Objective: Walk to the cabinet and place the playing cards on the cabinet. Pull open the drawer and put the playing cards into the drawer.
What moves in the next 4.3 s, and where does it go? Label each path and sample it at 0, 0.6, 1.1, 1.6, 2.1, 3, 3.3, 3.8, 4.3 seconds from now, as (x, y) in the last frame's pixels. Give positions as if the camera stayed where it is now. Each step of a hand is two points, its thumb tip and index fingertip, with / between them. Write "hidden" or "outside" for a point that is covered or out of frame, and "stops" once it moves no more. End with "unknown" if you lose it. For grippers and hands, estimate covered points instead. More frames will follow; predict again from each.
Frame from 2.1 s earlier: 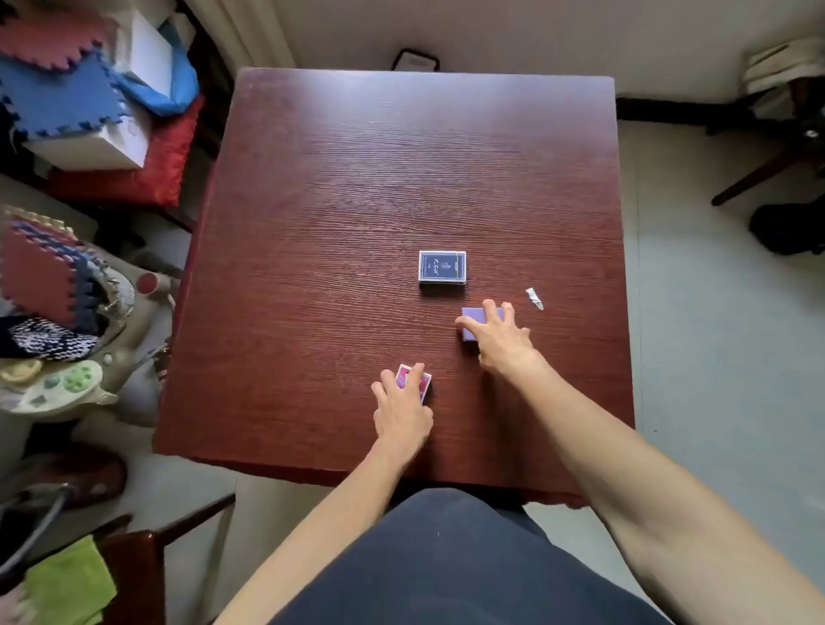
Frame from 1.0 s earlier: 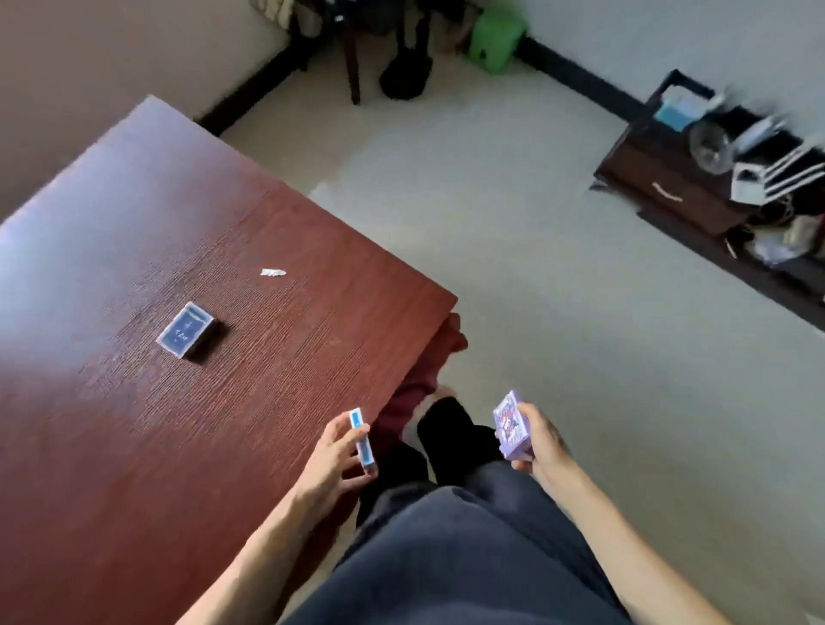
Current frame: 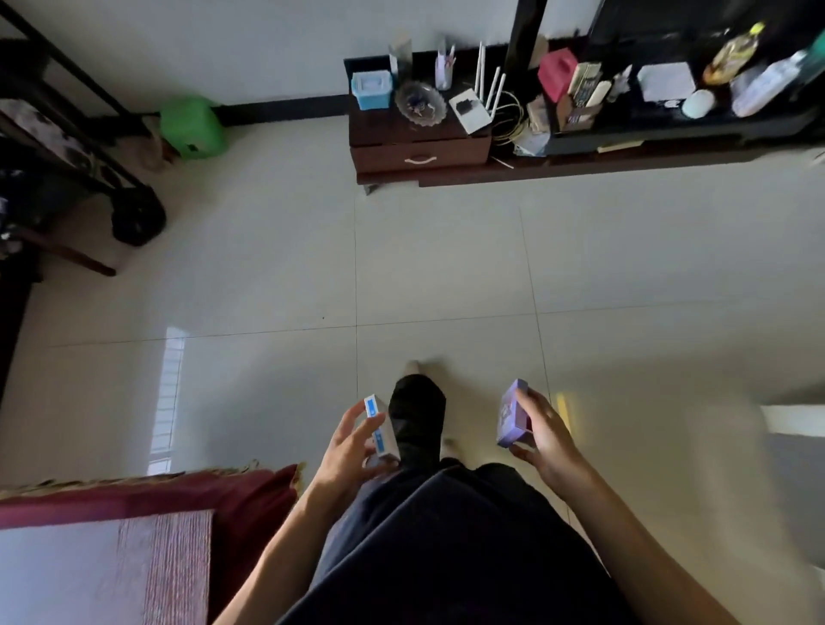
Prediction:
pink illustrated playing card box: (380, 428) (374, 222) (399, 114) (358, 52) (347, 15) (363, 126) stops
lavender playing card box: (514, 414) (496, 240) (489, 122) (447, 67) (411, 23) (386, 123) stops
left hand: (386, 423)/(377, 403) (371, 206)/(372, 205) (403, 95)/(395, 99) (358, 39)/(356, 36) outside/(344, 7) (371, 123)/(360, 116) (374, 129)/(364, 122) (365, 116)/(362, 128) (389, 146)/(390, 152)
right hand: (515, 392)/(507, 407) (502, 220)/(487, 234) (492, 95)/(486, 116) (450, 54)/(444, 56) (407, 3)/(414, 16) (380, 121)/(386, 114) (380, 127)/(383, 115) (391, 119)/(394, 123) (417, 153)/(419, 152)

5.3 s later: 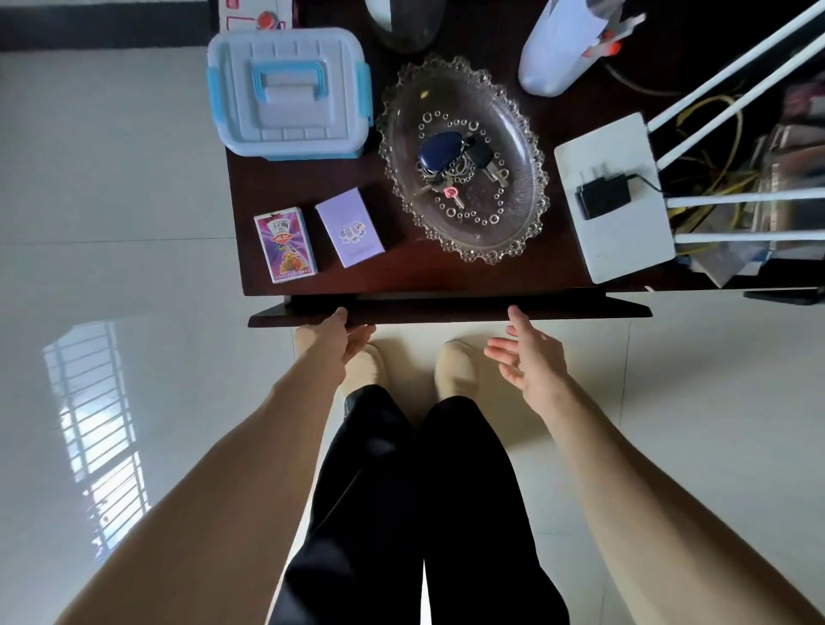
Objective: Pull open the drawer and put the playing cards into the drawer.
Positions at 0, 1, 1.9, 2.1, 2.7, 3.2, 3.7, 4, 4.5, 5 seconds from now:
pink illustrated playing card box: (285, 245) (285, 245) (285, 245) (285, 245) (286, 239) (370, 375) (435, 380) (441, 375) (444, 370) (463, 361)
lavender playing card box: (349, 227) (349, 227) (349, 227) (349, 227) (345, 224) (462, 337) (545, 338) (556, 331) stops
dark wooden drawer: (449, 311) (445, 356) (438, 382) stops
left hand: (344, 311)/(352, 320) (348, 387)/(356, 396) (337, 414)/(340, 431) (307, 332)/(283, 324) (318, 267)/(265, 215) (379, 411)/(369, 341) (435, 412)/(436, 349) (443, 408)/(442, 341) (441, 402)/(444, 331) (456, 391)/(459, 312)
right hand: (510, 311)/(499, 333) (500, 384)/(496, 404) (460, 386)/(469, 415) (381, 314)/(397, 306) (331, 246)/(335, 201) (461, 370)/(454, 328) (545, 357)/(531, 336) (555, 351)/(543, 335) (542, 349)/(535, 328) (449, 371)/(468, 345)

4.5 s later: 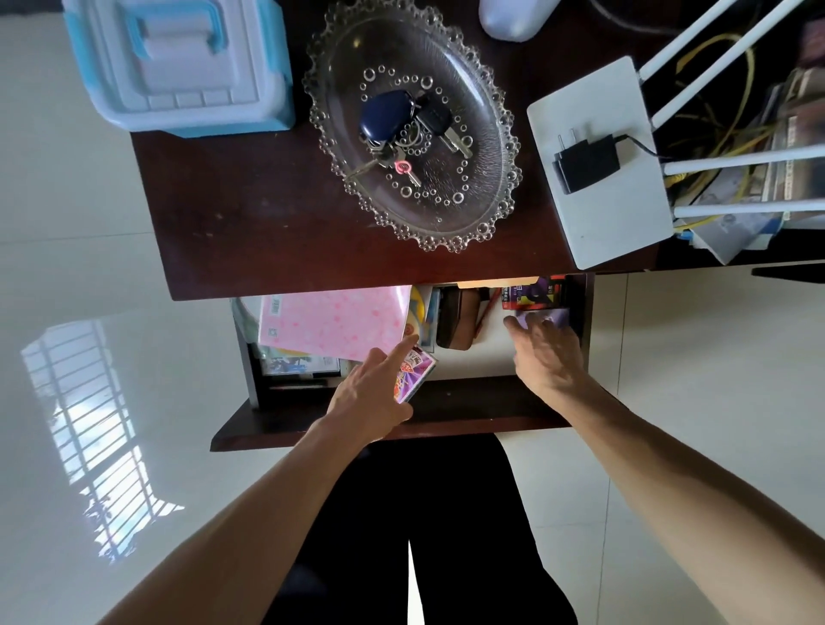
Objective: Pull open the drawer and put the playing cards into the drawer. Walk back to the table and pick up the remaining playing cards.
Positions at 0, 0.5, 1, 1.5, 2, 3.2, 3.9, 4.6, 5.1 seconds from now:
pink illustrated playing card box: (411, 374) (428, 365) (524, 364) (531, 358) (541, 359) (541, 359) hidden hidden hidden
left hand: (408, 411)/(409, 330) (421, 401)/(419, 309) (420, 431)/(405, 409) (403, 436)/(398, 417) (381, 447)/(382, 423) unknown
right hand: (524, 343)/(516, 319) (412, 379)/(434, 346) (495, 376)/(534, 363) (507, 364)/(542, 353) (518, 380)/(520, 385) unknown

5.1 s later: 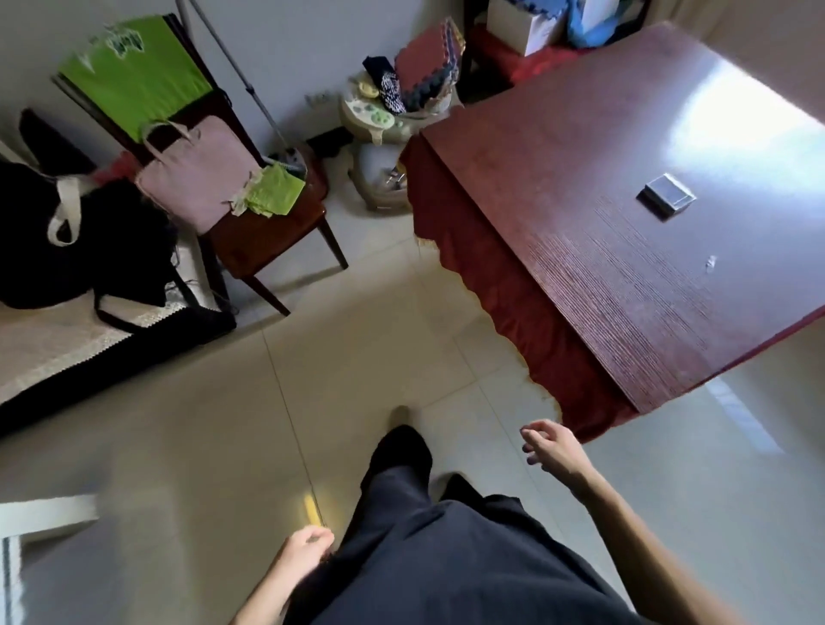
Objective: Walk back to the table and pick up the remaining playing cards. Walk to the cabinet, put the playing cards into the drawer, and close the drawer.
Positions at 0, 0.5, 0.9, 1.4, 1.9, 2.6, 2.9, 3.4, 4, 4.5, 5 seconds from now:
dark blue playing card box: (669, 195) (669, 195) (669, 195) (669, 195) (665, 192) (650, 212) (613, 266) (487, 389) (382, 591) outside outside
left hand: (328, 546)/(331, 544) (360, 317)/(361, 323) (453, 241)/(454, 245) (461, 219)/(461, 225) (471, 192)/(472, 197) (473, 190)/(472, 195) (467, 202)/(465, 208) (472, 239)/(470, 236) (524, 464)/(521, 464) (559, 546)/(553, 536) outside
right hand: (528, 438)/(523, 441) (519, 434)/(513, 436) (517, 426)/(508, 429) (610, 252)/(605, 256) (647, 181)/(665, 166) (644, 192)/(667, 186) (619, 239)/(636, 247) (499, 375)/(508, 387) (391, 605)/(392, 623) outside outside

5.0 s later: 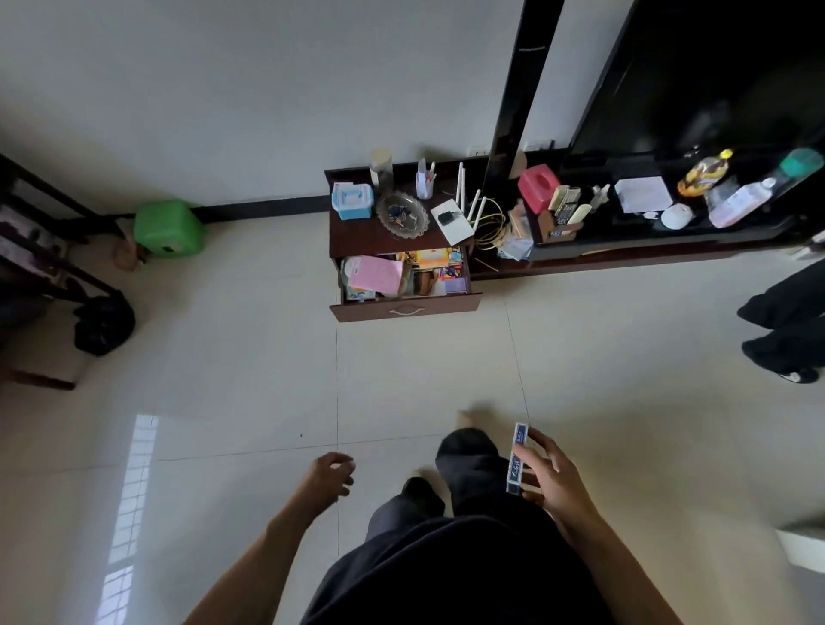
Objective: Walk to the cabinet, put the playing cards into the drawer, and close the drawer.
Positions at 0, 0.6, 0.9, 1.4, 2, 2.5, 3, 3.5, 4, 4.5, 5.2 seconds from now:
dark blue playing card box: (518, 459) (521, 265) (492, 220) (454, 198) (441, 257) (448, 285) stops
dark wooden drawer: (405, 291) (405, 291) (405, 291) (405, 291) (405, 291) (405, 291) (405, 291) (405, 291) (405, 298) (406, 296) (404, 272)
left hand: (350, 468)/(352, 472) (370, 363)/(374, 367) (351, 331)/(356, 334) (373, 205)/(376, 212) (383, 281)/(385, 287) (378, 298)/(381, 303) (377, 298)/(383, 303) (376, 296)/(383, 302) (378, 302)/(379, 304) (378, 299)/(379, 299) (375, 270)/(378, 268)
right hand: (512, 450)/(517, 434) (517, 262)/(518, 258) (490, 223)/(491, 218) (452, 202)/(459, 199) (439, 266)/(440, 256) (453, 290)/(442, 287) (444, 293)/(446, 293) (440, 283)/(440, 289) (450, 296)/(446, 300) (450, 296)/(454, 299) (445, 266)/(447, 268)

